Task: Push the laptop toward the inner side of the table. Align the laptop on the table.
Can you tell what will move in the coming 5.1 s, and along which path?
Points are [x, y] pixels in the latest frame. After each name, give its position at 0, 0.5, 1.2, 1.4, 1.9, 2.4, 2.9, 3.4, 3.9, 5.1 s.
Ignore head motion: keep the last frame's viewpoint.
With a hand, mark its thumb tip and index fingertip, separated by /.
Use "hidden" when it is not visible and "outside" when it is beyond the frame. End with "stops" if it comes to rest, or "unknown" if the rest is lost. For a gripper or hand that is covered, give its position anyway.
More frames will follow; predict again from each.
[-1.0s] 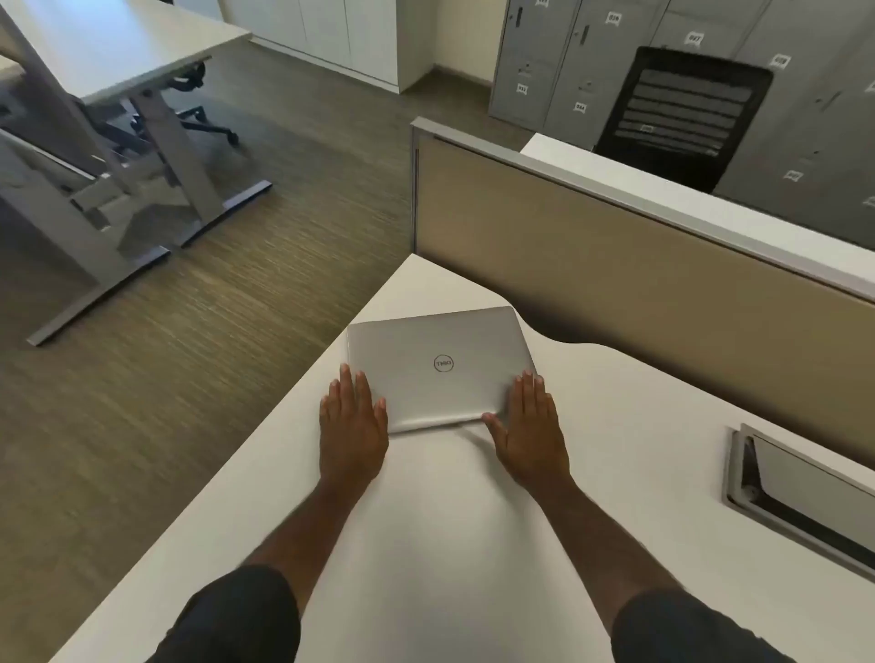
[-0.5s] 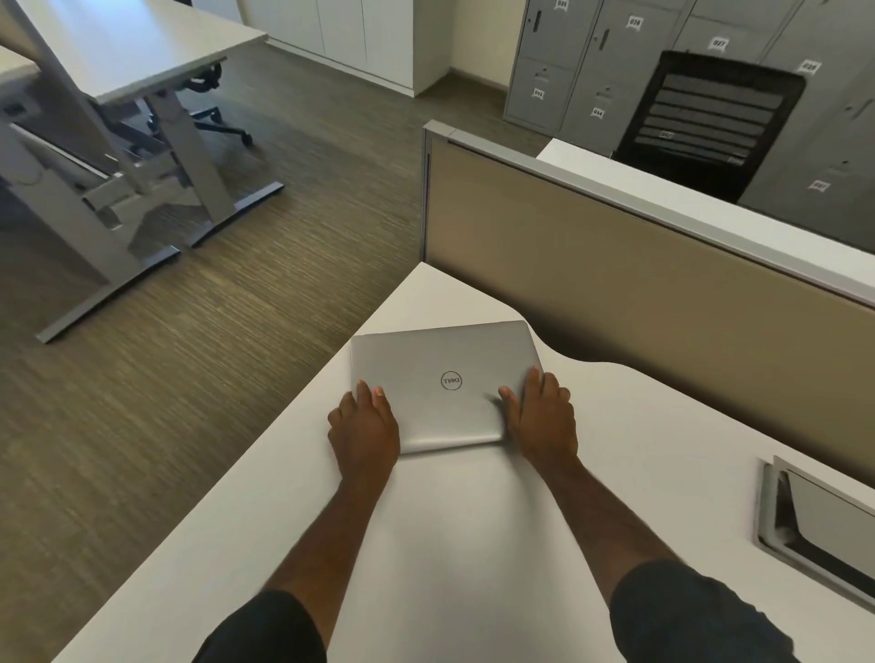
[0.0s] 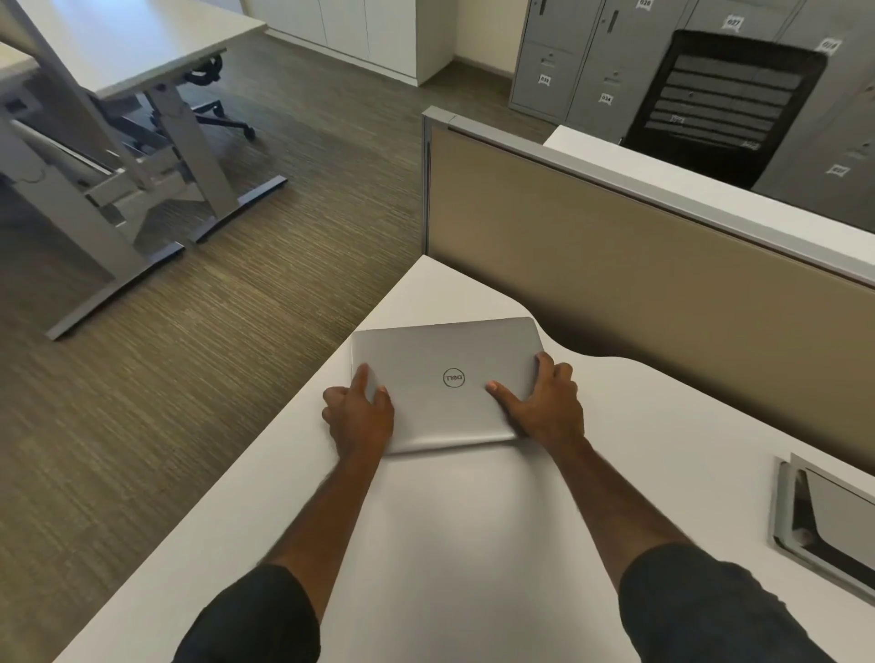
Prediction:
silver Dell laptop: [453, 383] [454, 399] [495, 540] [505, 605] outside outside outside outside outside outside
left hand: [378, 385]/[362, 369] [380, 403]/[360, 374] [397, 541]/[371, 494] [398, 604]/[374, 549] outside outside outside outside outside outside
right hand: [488, 382]/[536, 360] [498, 401]/[546, 369] [552, 548]/[614, 491] [568, 625]/[635, 558] outside outside outside outside outside outside

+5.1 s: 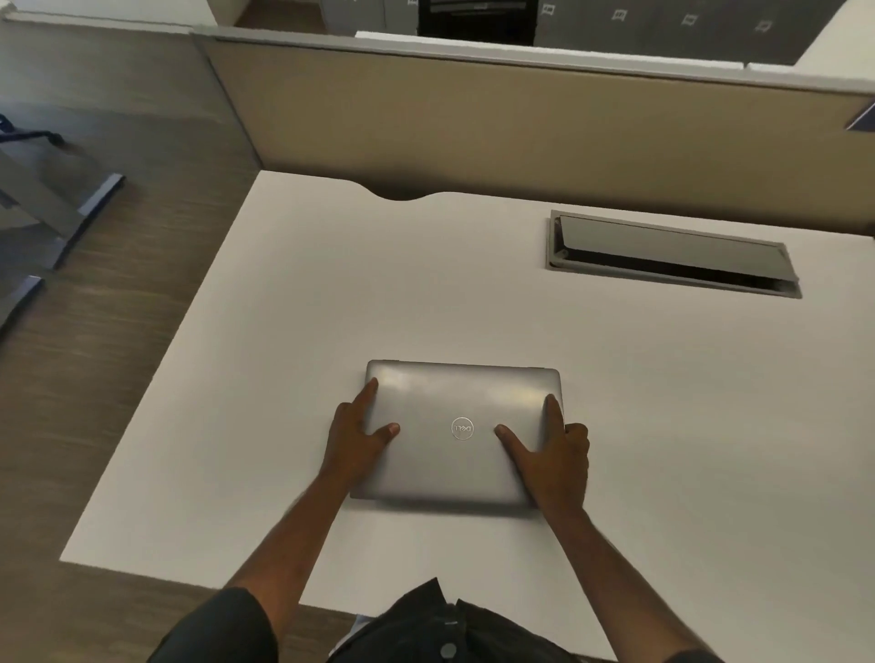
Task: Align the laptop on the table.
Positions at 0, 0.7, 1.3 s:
left hand: [396, 427]/[373, 381] [415, 419]/[394, 370] [409, 421]/[393, 380]
right hand: [500, 430]/[552, 401] [518, 436]/[569, 413] [516, 439]/[565, 419]

